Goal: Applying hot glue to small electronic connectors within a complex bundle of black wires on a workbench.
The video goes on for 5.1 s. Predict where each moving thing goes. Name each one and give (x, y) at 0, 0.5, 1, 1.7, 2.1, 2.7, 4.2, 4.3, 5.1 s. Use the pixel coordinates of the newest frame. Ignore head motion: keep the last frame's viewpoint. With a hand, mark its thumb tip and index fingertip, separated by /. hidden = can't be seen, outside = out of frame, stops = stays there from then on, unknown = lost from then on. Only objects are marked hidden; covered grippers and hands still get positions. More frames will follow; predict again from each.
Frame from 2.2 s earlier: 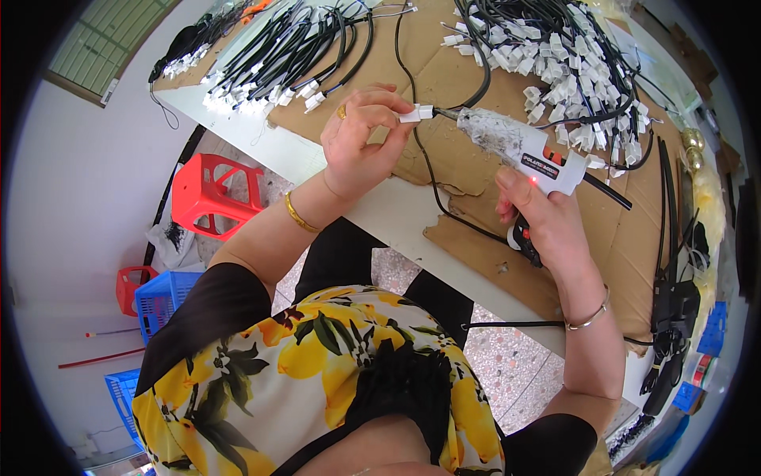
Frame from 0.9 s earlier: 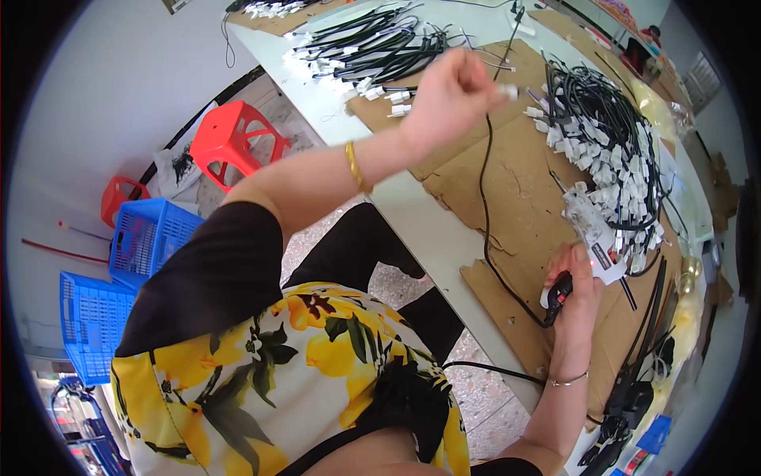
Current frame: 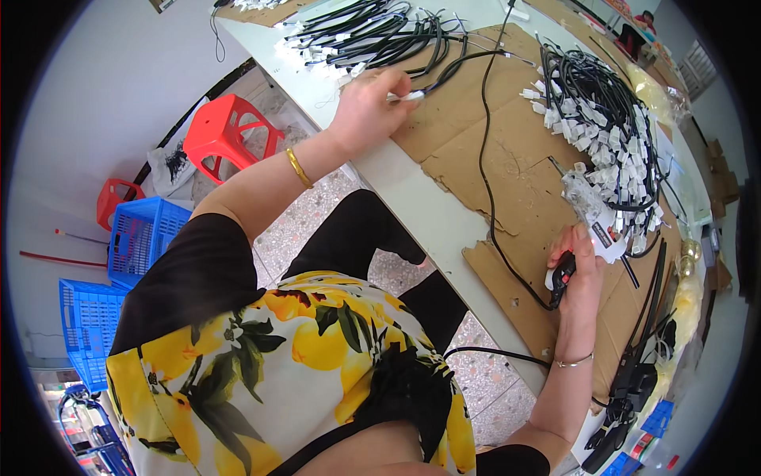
white hot glue gun: (594, 220) (591, 221) (626, 226) (623, 223) (616, 225) (612, 228) (613, 232) (612, 232) (599, 229)
black cable with white connector: hidden hidden hidden hidden (658, 103) (574, 101) (607, 124) (608, 125) (602, 125)
left hand: (412, 102)/(403, 89) (387, 92)/(378, 77) (568, 71)/(569, 68) (632, 98)/(638, 104) (633, 57)/(642, 62) (521, 90)/(522, 80) (546, 174)/(558, 143) (546, 175)/(557, 143) (545, 176)/(547, 147)
right hand: (582, 225)/(566, 247) (577, 223)/(558, 245) (618, 229)/(595, 248) (616, 232)/(597, 252) (608, 236)/(590, 256) (603, 240)/(589, 258) (595, 234)/(583, 245) (594, 234)/(583, 244) (576, 232)/(579, 234)

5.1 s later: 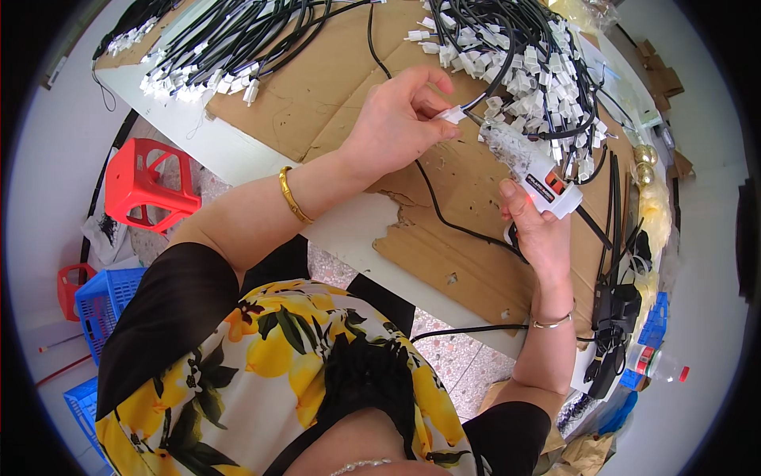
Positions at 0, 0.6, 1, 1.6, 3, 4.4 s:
right hand: (504, 184)/(509, 182) (502, 182)/(509, 186) (509, 178)/(513, 181) (523, 173)/(516, 189) stops

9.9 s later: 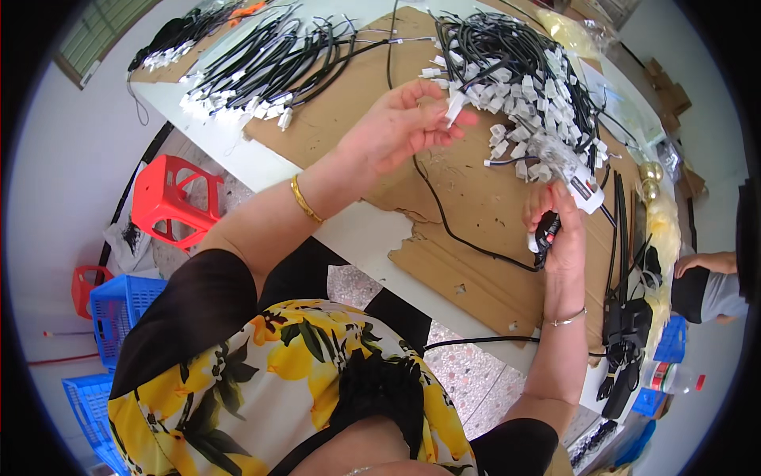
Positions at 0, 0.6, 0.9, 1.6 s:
black cable with white connector: (466, 65) (397, 62) (368, 63) (351, 87)
left hand: (444, 107)/(448, 98) outside (310, 102)/(303, 93) (301, 287)/(296, 286)

